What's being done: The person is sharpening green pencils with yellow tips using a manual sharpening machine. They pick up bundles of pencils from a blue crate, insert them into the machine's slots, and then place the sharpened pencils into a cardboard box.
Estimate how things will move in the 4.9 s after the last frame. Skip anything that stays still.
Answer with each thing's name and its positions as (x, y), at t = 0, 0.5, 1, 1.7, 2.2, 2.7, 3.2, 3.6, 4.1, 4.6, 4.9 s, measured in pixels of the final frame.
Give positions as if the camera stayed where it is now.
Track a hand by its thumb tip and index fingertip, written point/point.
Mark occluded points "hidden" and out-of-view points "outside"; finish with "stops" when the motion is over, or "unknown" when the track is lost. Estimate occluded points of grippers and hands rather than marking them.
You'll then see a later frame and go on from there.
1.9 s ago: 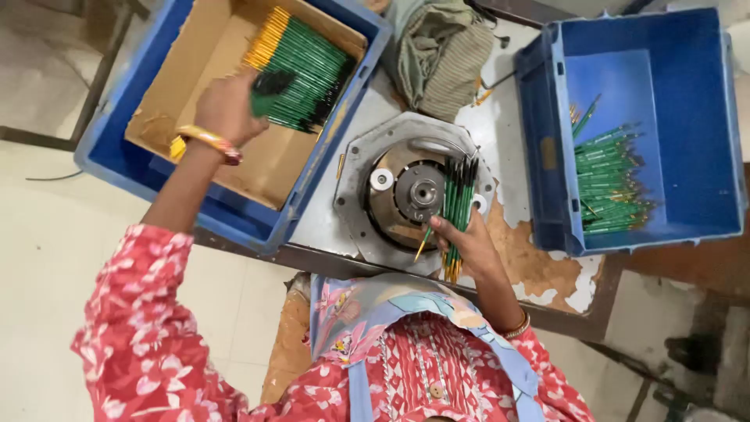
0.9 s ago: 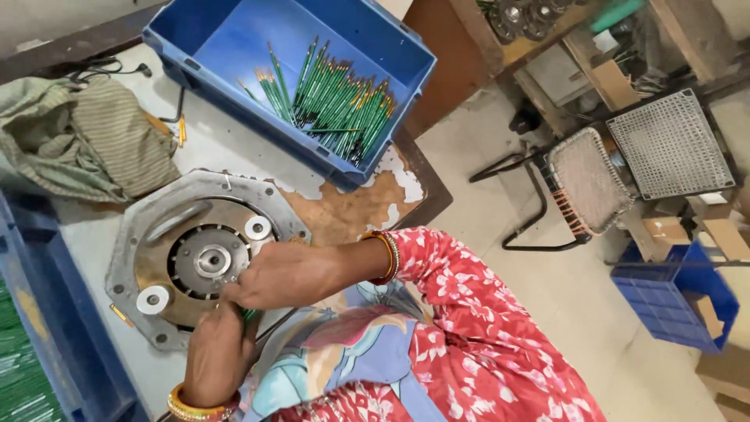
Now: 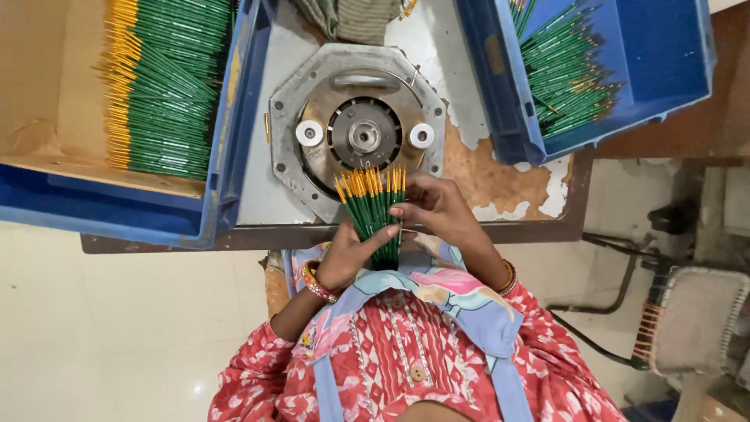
bundle of green brushes with yellow tips: (375, 215) (377, 214) (379, 214) (385, 211) (384, 210) (369, 210) (342, 202) (333, 202) (332, 202) (337, 193) (349, 170)
single green brush with yellow tip: hidden hidden hidden hidden hidden (524, 136) (408, 135) (424, 161) (397, 151) (395, 202) (378, 171)
left hand: (392, 229)/(398, 215) (400, 235)/(398, 214) (383, 241)/(391, 224) (397, 242)/(399, 226) (400, 242)/(401, 226) (392, 236)/(394, 206) (369, 226)/(368, 202) (359, 221)/(356, 195) (357, 219)/(355, 194) (357, 204)/(368, 187) (369, 183)/(377, 168)
right hand: (395, 212)/(397, 202) (403, 212)/(401, 204) (384, 228)/(382, 218) (386, 227)/(384, 215) (400, 206)/(397, 185) (500, 139)/(502, 111) (438, 136)/(435, 136) (452, 157)/(454, 162) (395, 150)/(402, 148) (397, 200)/(387, 188) (394, 216)/(383, 212)

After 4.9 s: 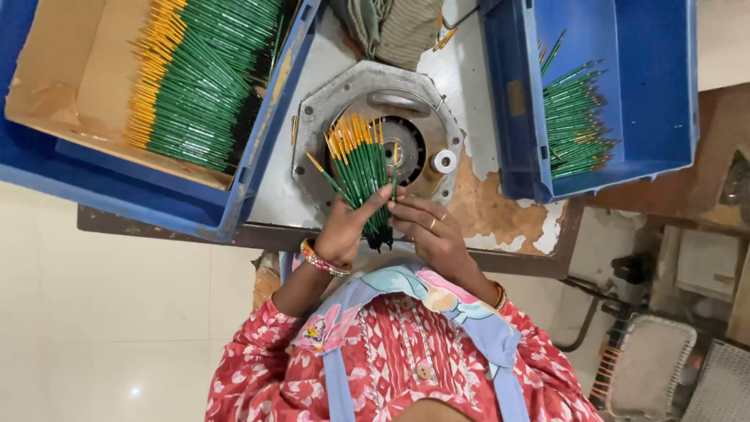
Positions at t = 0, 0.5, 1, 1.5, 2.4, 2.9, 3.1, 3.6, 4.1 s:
bundle of green brushes with yellow tips: (364, 178) (392, 214) (394, 217) (394, 220) (378, 210) (382, 212) (382, 213) (385, 214) (380, 211)
small bunch of green brushes: hidden hidden hidden hidden (427, 207) (439, 189) stops
left hand: (384, 192)/(392, 179) (396, 250)/(403, 234) (394, 246)/(404, 231) (388, 250)/(398, 235) (397, 240)/(396, 221) (404, 243)/(406, 221) (404, 245)/(405, 239) (405, 246)/(407, 242) (405, 241)/(404, 218)
right hand: (404, 227)/(395, 222) (391, 238)/(392, 214) (400, 230)/(397, 209) (400, 238)/(399, 209) (411, 211)/(405, 203) (431, 185)/(416, 191) (433, 186)/(417, 195) (435, 188)/(423, 203) (434, 184)/(419, 190)

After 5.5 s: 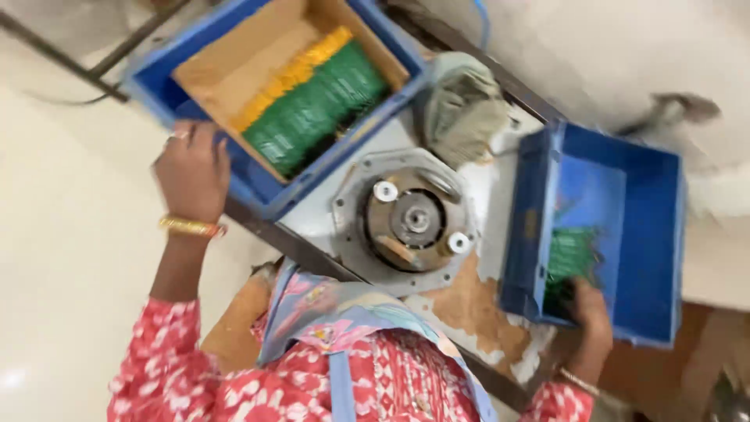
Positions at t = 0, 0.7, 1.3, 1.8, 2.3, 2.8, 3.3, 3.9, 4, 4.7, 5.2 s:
thick bundle of green brushes with yellow tips: hidden (258, 165) (244, 168) (361, 237) (369, 288) (354, 270) (347, 287) (281, 214) (281, 208) (298, 217) (305, 217)
few green brushes with yellow tips: hidden hidden hidden hidden hidden (433, 237) (424, 252) (431, 251) (430, 250) (368, 224) (368, 227)
left hand: (224, 144)/(216, 130) (287, 171)/(303, 150) (257, 172)/(259, 162) (379, 237)/(377, 215) (383, 285)/(386, 274) (370, 262)/(365, 256) (356, 272)/(353, 264) (267, 175)/(276, 171) (264, 173)/(272, 170) (289, 180)/(295, 179) (294, 182)/(300, 185)
right hand: (563, 298)/(566, 280) (556, 257)/(560, 260) (574, 246)/(579, 251) (421, 224)/(422, 208) (377, 234)/(370, 223) (446, 227)/(445, 231) (421, 248)/(423, 246) (433, 245)/(427, 251) (431, 246)/(425, 253) (345, 232)/(345, 215) (352, 219)/(355, 208)

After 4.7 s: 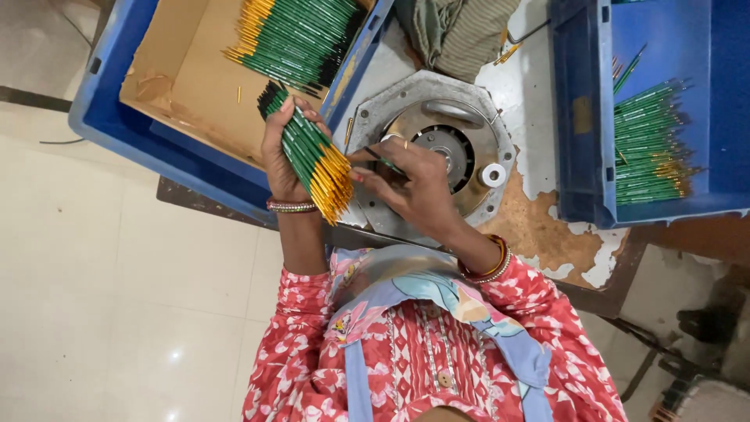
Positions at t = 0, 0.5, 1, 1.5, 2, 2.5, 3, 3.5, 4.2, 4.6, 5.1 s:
thick bundle of green brushes with yellow tips: (305, 150) (312, 149) (269, 150) (278, 150) (258, 156) (378, 234) (374, 225) (368, 229) (375, 233) (380, 236) (371, 236)
few green brushes with yellow tips: (389, 164) (389, 165) (385, 114) (351, 202) (488, 150) (448, 141) (494, 191) (465, 176) (458, 175) (478, 201) (453, 185)
left hand: (282, 105)/(291, 103) (290, 108)/(298, 110) (233, 114)/(240, 111) (245, 115)/(250, 113) (221, 126)/(230, 126) (385, 221)/(380, 207) (399, 220)/(394, 208) (379, 219)/(376, 209) (396, 216)/(390, 205) (398, 232)/(396, 221) (385, 220)/(382, 213)
right hand: (360, 176)/(358, 154) (368, 156)/(370, 141) (378, 118)/(386, 108) (337, 211)/(330, 191) (469, 151)/(471, 151) (430, 148)/(430, 141) (495, 185)/(492, 187) (462, 180)/(465, 178) (467, 188)/(463, 171) (452, 205)/(448, 199) (460, 192)/(460, 176)

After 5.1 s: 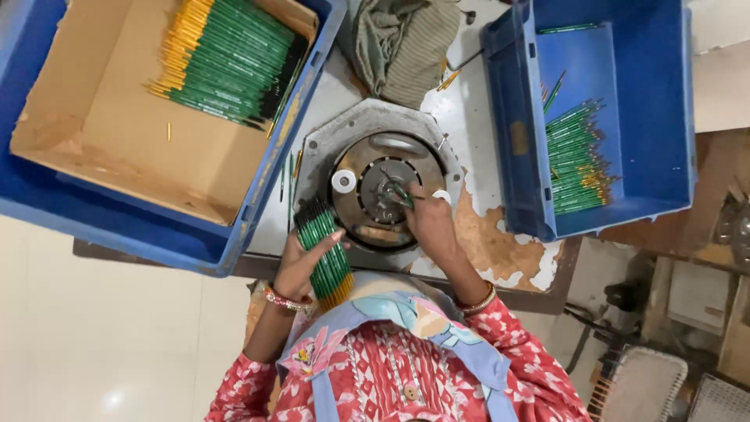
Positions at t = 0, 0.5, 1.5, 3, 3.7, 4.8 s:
thick bundle of green brushes with yellow tips: (325, 252) (338, 233) (332, 249) (336, 237) (328, 236) (325, 244)
few green brushes with yellow tips: (402, 193) (391, 228) (400, 189) (429, 193) (399, 211) (388, 185)
left hand: (337, 235)/(334, 227) (364, 242)/(358, 216) (353, 233)/(348, 228) (361, 233)/(353, 224) (358, 238)/(356, 219) (336, 233)/(336, 225)
right hand: (409, 199)/(408, 184) (404, 239)/(401, 227) (416, 206)/(412, 186) (422, 202)/(420, 188) (396, 221)/(395, 207) (406, 203)/(403, 180)

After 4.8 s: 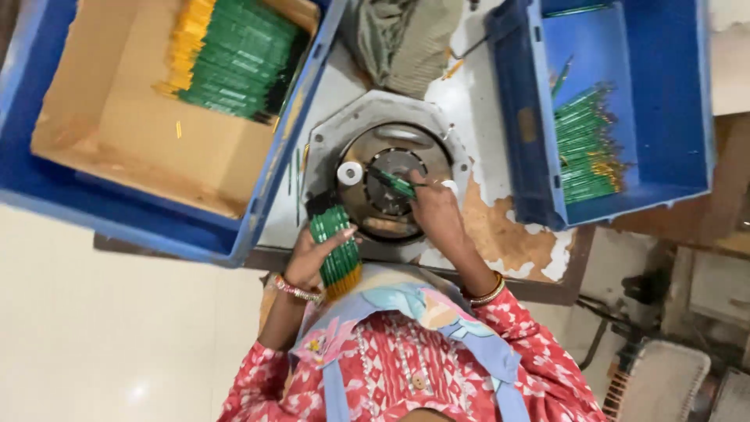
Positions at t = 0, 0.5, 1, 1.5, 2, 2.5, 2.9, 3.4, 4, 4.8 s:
thick bundle of green brushes with yellow tips: (335, 244) (335, 237) (333, 247) (335, 257) (351, 232) (330, 250) (337, 232) (334, 245) stops
few green brushes with yellow tips: (396, 184) (437, 209) (415, 194) (399, 190) (382, 230) (397, 192) (442, 205) (404, 197) (393, 183) (390, 184)
left hand: (346, 233)/(345, 225) (360, 240)/(353, 220) (351, 241)/(349, 232) (356, 240)/(353, 230) (356, 248)/(360, 229) (342, 240)/(342, 229) (363, 235)/(358, 219) (353, 241)/(351, 229) (341, 240)/(344, 237) (342, 240)/(342, 229)
right hand: (414, 202)/(411, 179) (405, 223)/(413, 212) (411, 208)/(400, 183) (417, 203)/(413, 179) (387, 246)/(387, 223) (409, 202)/(406, 184) (407, 220)/(407, 208) (398, 209)/(401, 191) (409, 197)/(405, 184) (407, 198)/(406, 179)

